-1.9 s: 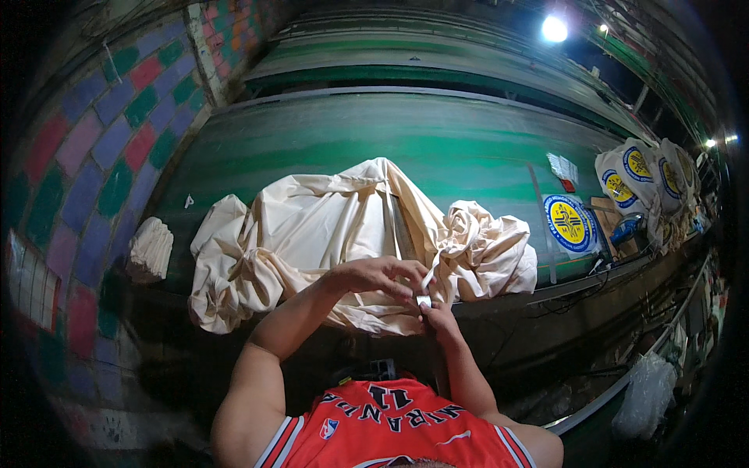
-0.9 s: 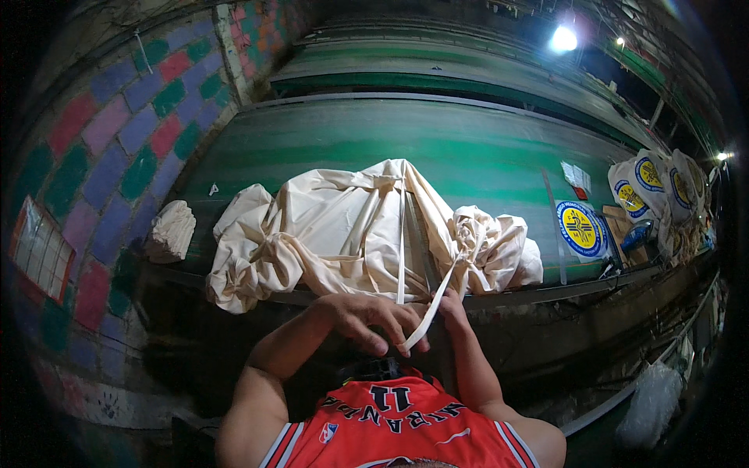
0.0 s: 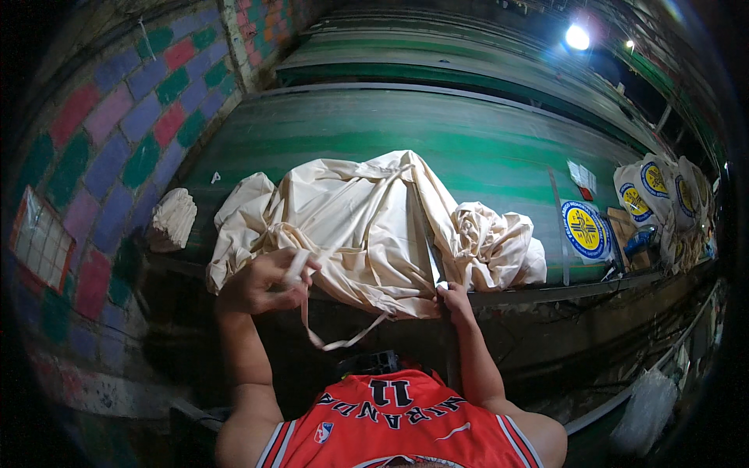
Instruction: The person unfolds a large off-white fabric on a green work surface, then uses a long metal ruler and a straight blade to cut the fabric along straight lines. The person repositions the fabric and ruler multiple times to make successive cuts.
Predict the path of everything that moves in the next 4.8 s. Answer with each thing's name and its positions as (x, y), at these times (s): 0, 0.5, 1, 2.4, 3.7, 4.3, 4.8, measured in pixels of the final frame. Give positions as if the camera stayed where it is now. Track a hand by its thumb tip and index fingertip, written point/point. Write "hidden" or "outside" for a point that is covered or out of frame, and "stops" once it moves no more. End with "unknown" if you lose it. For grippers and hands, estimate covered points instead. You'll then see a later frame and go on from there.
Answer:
large off-white fabric: (372, 232) (377, 230) (384, 233) (376, 205) (393, 214) (381, 211) (379, 221)
long metal ruler: (435, 269) (434, 270) (426, 251) (413, 222) (426, 231) (409, 223) (406, 220)
left hand: (302, 306)/(307, 290) (360, 237)/(356, 233) (369, 188)/(369, 191) (359, 189)/(360, 199) (389, 177)/(389, 170) (407, 255)/(407, 265) (399, 302)/(397, 312)
right hand: (438, 286)/(438, 290) (439, 312)/(440, 316) (438, 344)/(440, 348) (413, 290)/(412, 286) (435, 301)/(433, 300) (409, 268)/(411, 272) (405, 259)/(404, 262)

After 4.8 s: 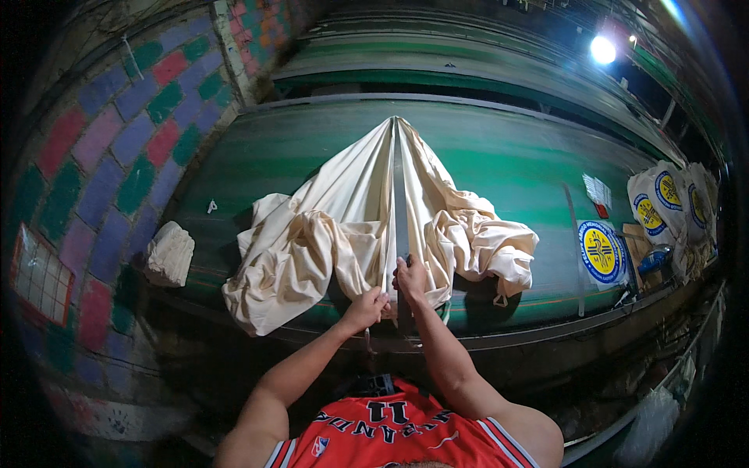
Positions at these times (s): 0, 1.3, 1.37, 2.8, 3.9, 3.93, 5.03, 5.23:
large off-white fabric: (377, 222) (376, 220) (377, 223) (383, 230) (383, 235) (384, 237) (380, 229) (380, 229)
shorter metal ruler: (577, 248) (577, 248) (577, 248) (577, 248) (577, 248) (577, 248) (576, 235) (571, 232)
left hand: (387, 294)/(386, 303) (386, 345)/(386, 341) (384, 322)/(381, 319) (371, 354)/(377, 347) (440, 383)/(439, 375) (454, 383)/(455, 374) (569, 337)/(567, 329) (571, 341)/(567, 335)
right hand: (400, 259)/(400, 262) (435, 276)/(439, 275) (448, 286)/(454, 285) (472, 355)/(465, 352) (530, 360)/(527, 356) (535, 361)/(532, 357) (619, 318)/(621, 313) (616, 314)/(620, 307)

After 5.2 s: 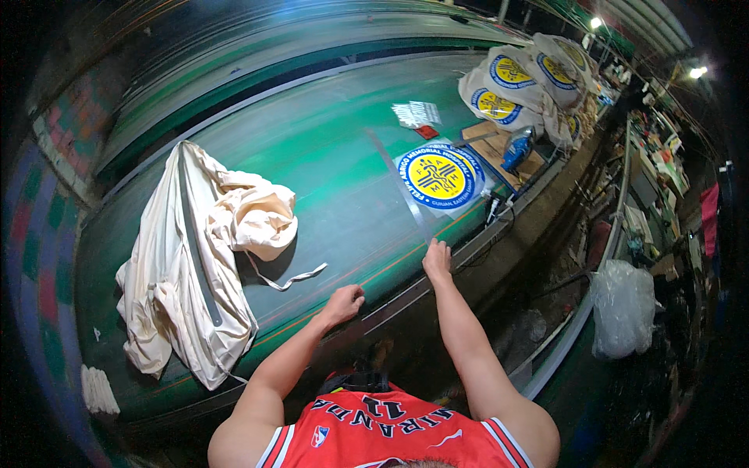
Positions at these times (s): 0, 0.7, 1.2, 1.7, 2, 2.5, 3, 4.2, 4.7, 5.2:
large off-white fabric: (193, 257) (193, 257) (193, 257) (193, 257) (197, 264) (187, 278) (190, 279) (214, 279) (192, 272) (168, 284)
shorter metal ruler: (401, 186) (331, 204) (221, 271) (196, 293) (199, 290) (197, 281) (194, 280) (188, 295) (179, 297) (148, 291)
left hand: (362, 298)/(360, 294) (301, 343)/(302, 337) (228, 370)/(228, 366) (173, 357)/(171, 352) (165, 340)/(151, 320) (150, 405)/(151, 403) (162, 343)/(147, 319) (143, 281)/(142, 281) (95, 322)/(89, 321) (141, 362)/(141, 355)
right hand: (431, 254)/(434, 245) (338, 297)/(337, 288) (261, 345)/(253, 336) (227, 355)/(223, 345) (211, 345)/(216, 347) (203, 340)/(208, 345) (195, 338)/(201, 343) (196, 354)/(200, 361) (180, 355)/(185, 361) (147, 337)/(154, 342)

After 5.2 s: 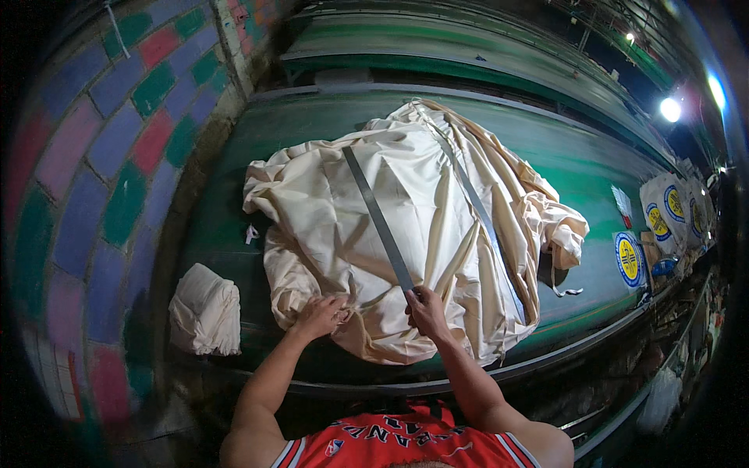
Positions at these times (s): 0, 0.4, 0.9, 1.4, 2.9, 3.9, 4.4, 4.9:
large off-white fabric: (404, 232) (403, 234) (401, 229) (404, 236) (417, 233) (417, 233) (433, 229) (469, 225)
long metal ruler: (477, 208) (477, 208) (477, 208) (477, 208) (477, 208) (475, 213) (473, 216) (460, 221)
shorter metal ruler: (383, 228) (361, 186) (367, 183) (403, 222) (577, 256) (593, 263) (592, 273) (592, 273)
left hand: (341, 311)/(341, 300) (318, 349)/(314, 341) (318, 347)/(314, 336) (324, 337)/(320, 327) (510, 286)/(503, 275) (509, 292)/(490, 282) (504, 292)/(489, 295) (480, 289)/(478, 285)
right hand: (409, 292)/(408, 300) (371, 208)/(370, 219) (378, 219)/(377, 223) (425, 275)/(422, 281) (567, 314)/(562, 312) (578, 296)/(587, 290) (556, 256)/(556, 242) (604, 254)/(606, 245)

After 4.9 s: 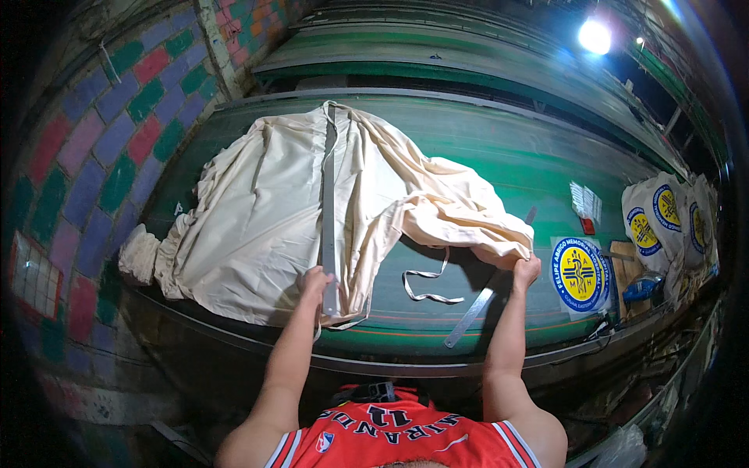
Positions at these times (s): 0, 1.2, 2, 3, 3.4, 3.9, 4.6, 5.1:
large off-white fabric: (328, 211) (332, 213) (318, 213) (302, 212) (267, 215) (306, 226) (319, 223) (316, 221)
long metal ruler: (328, 208) (314, 210) (331, 207) (347, 198) (340, 200) (356, 184) (368, 186) (347, 191)
left hand: (329, 275)/(329, 271) (310, 289)/(310, 295) (326, 284)/(330, 275) (280, 305)/(282, 309) (217, 317)/(231, 324) (253, 309)/(262, 316) (330, 323)/(334, 311) (324, 340)/(329, 335)
right hand: (522, 261)/(527, 250) (422, 305)/(426, 302) (334, 271)/(334, 275) (350, 255)/(352, 256) (340, 254)/(341, 256) (354, 229)/(355, 232) (373, 235)/(375, 227) (343, 243)/(341, 239)

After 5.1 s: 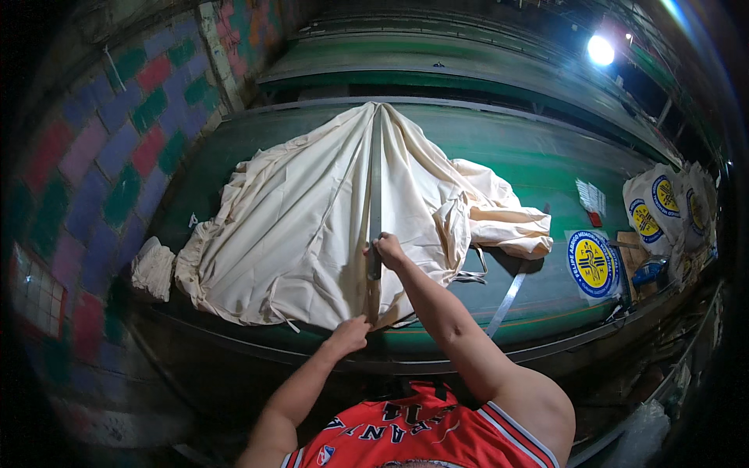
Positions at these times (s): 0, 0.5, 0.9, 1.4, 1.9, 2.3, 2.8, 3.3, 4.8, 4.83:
large off-white fabric: (351, 219) (362, 218) (383, 211) (425, 207) (405, 213) (397, 215) (396, 219) (382, 221) stops
shorter metal ruler: (520, 276) (520, 276) (520, 276) (520, 276) (520, 276) (520, 276) (519, 267) (518, 236) (481, 217) (482, 210)
left hand: (361, 335)/(365, 331) (395, 311)/(393, 309) (456, 244)/(450, 222) (461, 305)/(462, 305) (465, 258)/(455, 249) (451, 266)/(449, 256) (479, 255)/(476, 238) (487, 259)/(488, 248) (469, 264)/(466, 258) (471, 262)/(465, 254)
right hand: (375, 241)/(372, 238) (465, 220)/(464, 217) (528, 262)/(533, 266) (534, 220)/(532, 210) (503, 240)/(499, 243) (508, 267)/(514, 275) (510, 287)/(516, 295) (518, 270)/(514, 266) (481, 238)/(478, 241) (483, 231)/(481, 234)

